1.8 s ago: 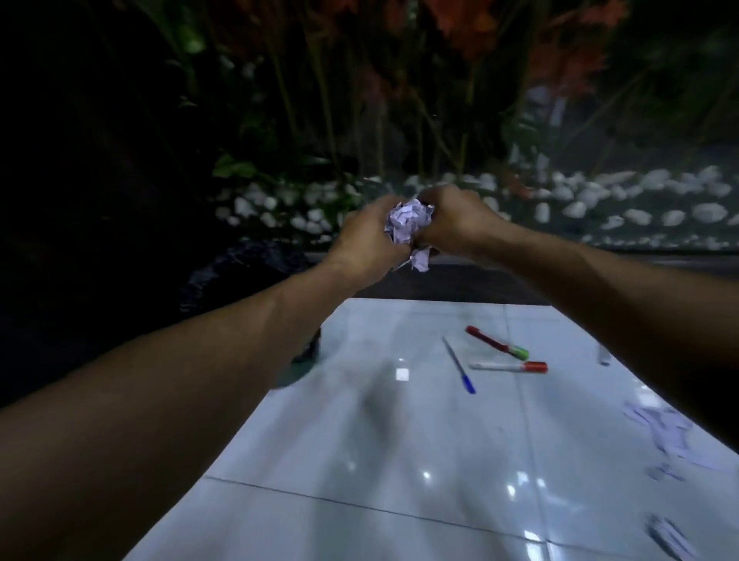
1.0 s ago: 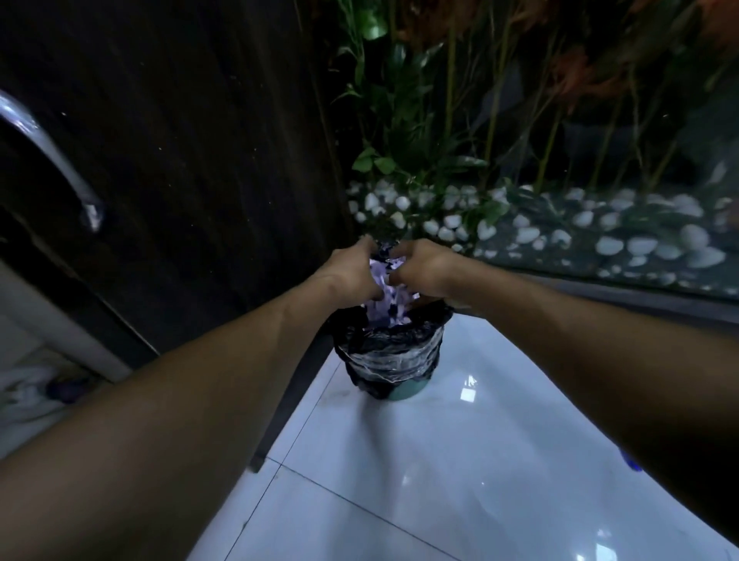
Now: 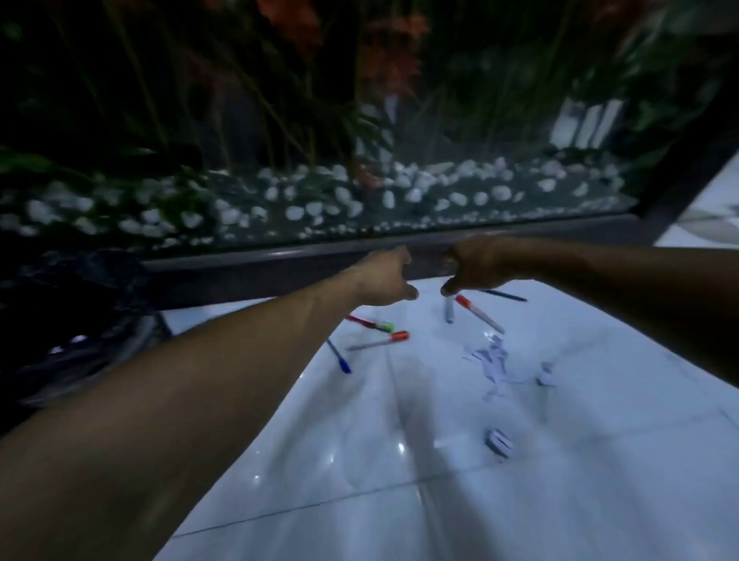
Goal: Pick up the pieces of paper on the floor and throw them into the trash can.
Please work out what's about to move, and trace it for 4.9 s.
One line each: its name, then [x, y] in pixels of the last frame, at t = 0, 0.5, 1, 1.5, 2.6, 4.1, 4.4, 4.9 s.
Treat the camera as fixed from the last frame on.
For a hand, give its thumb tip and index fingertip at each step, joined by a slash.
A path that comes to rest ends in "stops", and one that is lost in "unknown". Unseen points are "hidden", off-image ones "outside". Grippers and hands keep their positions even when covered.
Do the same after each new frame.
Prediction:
bunch of torn paper scraps: [494, 365] [494, 365] [495, 371] [497, 397] [498, 403] [395, 266] [230, 234] [81, 269]
left hand: [419, 294]/[407, 261] [506, 371]/[489, 330] [515, 350]/[486, 326] [508, 404]/[493, 375] [504, 436]/[492, 370] [384, 279]/[387, 272] [235, 250]/[238, 239] [84, 285]/[77, 286]
right hand: [442, 295]/[447, 279] [567, 377]/[575, 358] [528, 376]/[532, 358] [523, 415]/[513, 391] [523, 435]/[513, 384] [389, 272]/[396, 274] [230, 244]/[225, 238] [101, 279]/[93, 274]

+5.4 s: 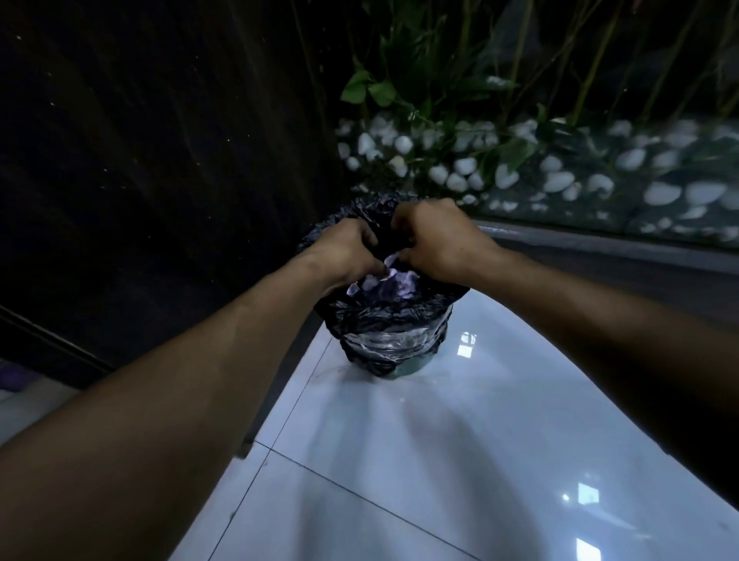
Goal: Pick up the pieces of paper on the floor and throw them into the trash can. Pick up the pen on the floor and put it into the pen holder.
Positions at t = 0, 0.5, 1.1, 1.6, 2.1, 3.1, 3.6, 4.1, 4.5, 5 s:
left hand: [390, 274]/[378, 251] [418, 251]/[397, 230] outside/[729, 199] outside unknown
right hand: [404, 252]/[399, 233] [437, 260]/[428, 228] outside outside unknown

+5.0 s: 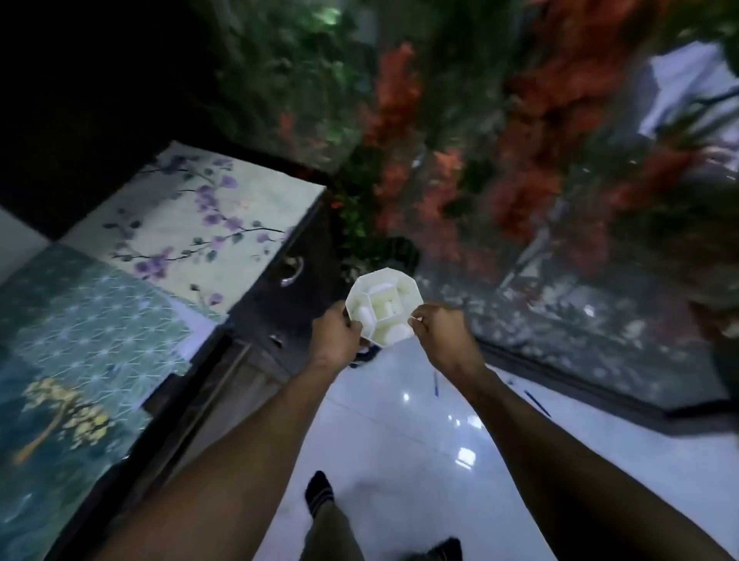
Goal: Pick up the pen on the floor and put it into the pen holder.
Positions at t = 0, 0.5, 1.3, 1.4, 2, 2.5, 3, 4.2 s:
white octagonal pen holder: [385, 307] [508, 391] [482, 427] [484, 427] [479, 432] stops
blue ballpoint pen: [435, 383] [435, 383] [435, 383] [435, 383] [435, 383] [435, 383] [440, 391] [472, 422]
white marker with red cap: [460, 393] [460, 393] [460, 393] [460, 393] [460, 393] [460, 393] [454, 392] [494, 420]
left hand: [353, 329]/[358, 317] [476, 391]/[481, 378] [467, 421]/[469, 417] [471, 420]/[472, 415] [466, 422]/[467, 418] [451, 388]/[453, 381] [439, 386]/[445, 384] [471, 419]/[473, 417]
right hand: [413, 321]/[416, 328] [530, 413]/[529, 418] [488, 443]/[504, 433] [487, 443]/[507, 428] [491, 431]/[498, 420] [477, 397]/[480, 392] [466, 396]/[466, 390] [505, 424]/[506, 424]

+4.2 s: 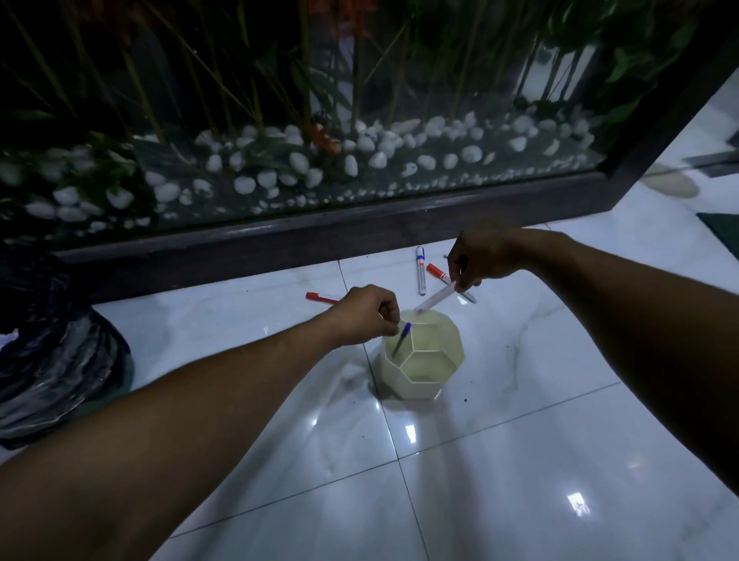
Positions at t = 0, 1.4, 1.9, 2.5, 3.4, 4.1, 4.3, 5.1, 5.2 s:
white marker with red cap: [436, 297] [404, 313] stops
red marker with green cap: [322, 298] [352, 300] [349, 294] [375, 265] [446, 290] [457, 357] stops
white marker with blue cap: [420, 271] [420, 264] [403, 256] [417, 271] [411, 308] stops
left hand: [396, 332]/[396, 324] [350, 298]/[348, 297] [356, 287]/[349, 287] [378, 264]/[375, 258] [451, 291]/[447, 282] [421, 252]/[416, 253] [425, 263]/[422, 256] [428, 278]/[427, 277] [418, 275]/[418, 274]
right hand: [460, 288]/[460, 287] [416, 281]/[427, 281] [405, 271]/[408, 272] [425, 297]/[421, 285] [495, 298]/[489, 297] [472, 271]/[481, 262] [481, 264]/[482, 253] [489, 270]/[488, 268] [493, 273]/[490, 273]

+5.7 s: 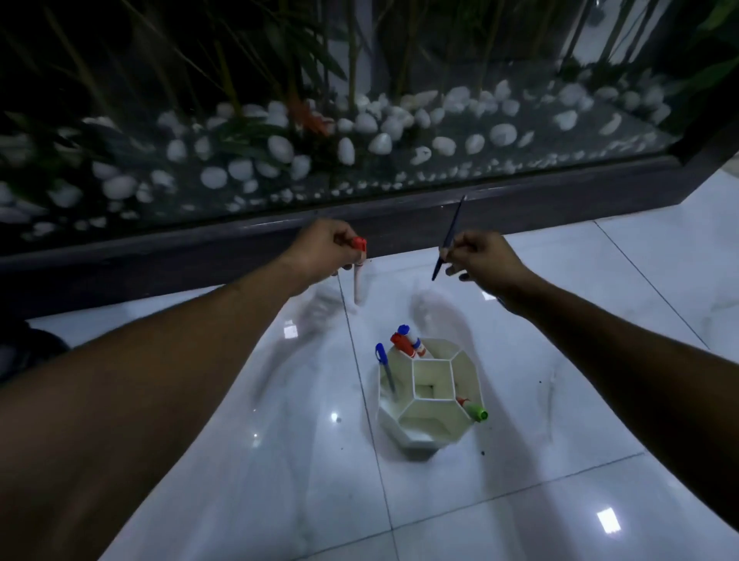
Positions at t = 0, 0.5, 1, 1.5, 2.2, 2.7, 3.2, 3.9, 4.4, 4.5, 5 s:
white octagonal pen holder: [430, 393] [430, 393] [430, 393] [430, 393] [430, 393] [430, 393] [430, 393] [428, 384] [387, 286] [362, 249] hidden
blue ballpoint pen: [386, 367] [386, 367] [386, 367] [386, 367] [386, 367] [386, 367] [386, 367] [385, 355] [339, 244] [308, 205] hidden
white marker with red cap: [404, 346] [404, 346] [404, 346] [404, 346] [404, 346] [404, 346] [404, 346] [392, 332] [348, 219] [317, 173] hidden
red marker with green cap: [471, 408] [471, 408] [471, 408] [471, 408] [471, 408] [471, 408] [471, 408] [478, 387] [443, 278] [430, 228] hidden
white marker with blue cap: [413, 340] [413, 340] [413, 340] [413, 340] [413, 340] [413, 340] [413, 340] [394, 322] [355, 208] [322, 156] hidden
white marker with red cap: [359, 271] [323, 241] [380, 257] [443, 315] [433, 328] [434, 332] [414, 349] [404, 339] [358, 222] [328, 172] hidden
thin dark pen: [449, 238] [390, 350] [398, 379] [398, 379] [398, 379] [398, 379] [398, 379] [395, 373] [349, 264] [318, 228] hidden
left hand: [361, 258]/[359, 252] [332, 219]/[325, 212] [387, 226]/[384, 221] [443, 288]/[433, 281] [395, 434]/[391, 357] [403, 430]/[394, 355] [402, 431]/[395, 354] [407, 432]/[392, 358] [354, 329]/[351, 254] [323, 299]/[328, 220] unknown
right hand: [444, 252]/[442, 255] [398, 375]/[397, 370] [425, 293]/[427, 253] [443, 322]/[435, 311] [497, 390]/[465, 341] [433, 327]/[427, 319] [437, 339]/[423, 323] [463, 434]/[451, 348] [415, 336]/[414, 244] [399, 307]/[397, 208] unknown

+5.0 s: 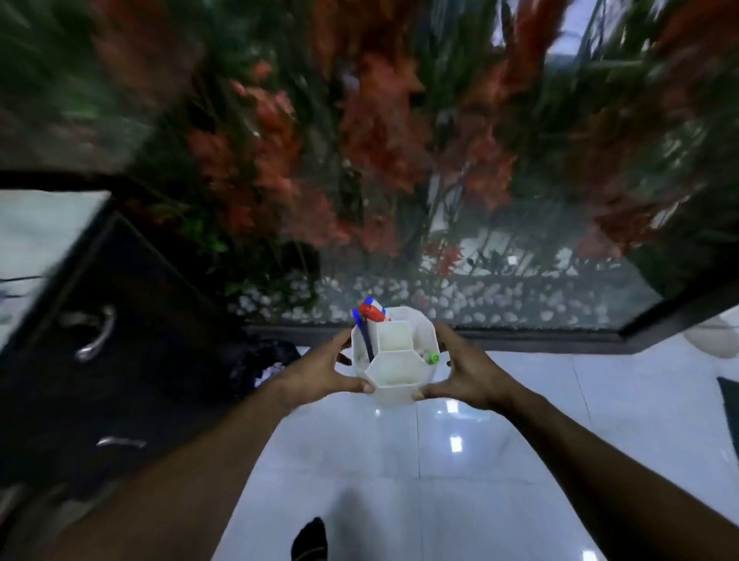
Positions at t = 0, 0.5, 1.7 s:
white octagonal pen holder: [395, 352] outside outside
blue ballpoint pen: [360, 326] outside outside
white marker with red cap: [367, 311] outside outside
red marker with green cap: [431, 359] hidden outside
white marker with blue cap: [373, 303] outside outside
white marker with red cap: [376, 315] outside outside
thin dark pen: [367, 340] outside outside
left hand: [373, 389]/[366, 328] outside outside
right hand: [412, 400]/[412, 322] outside outside

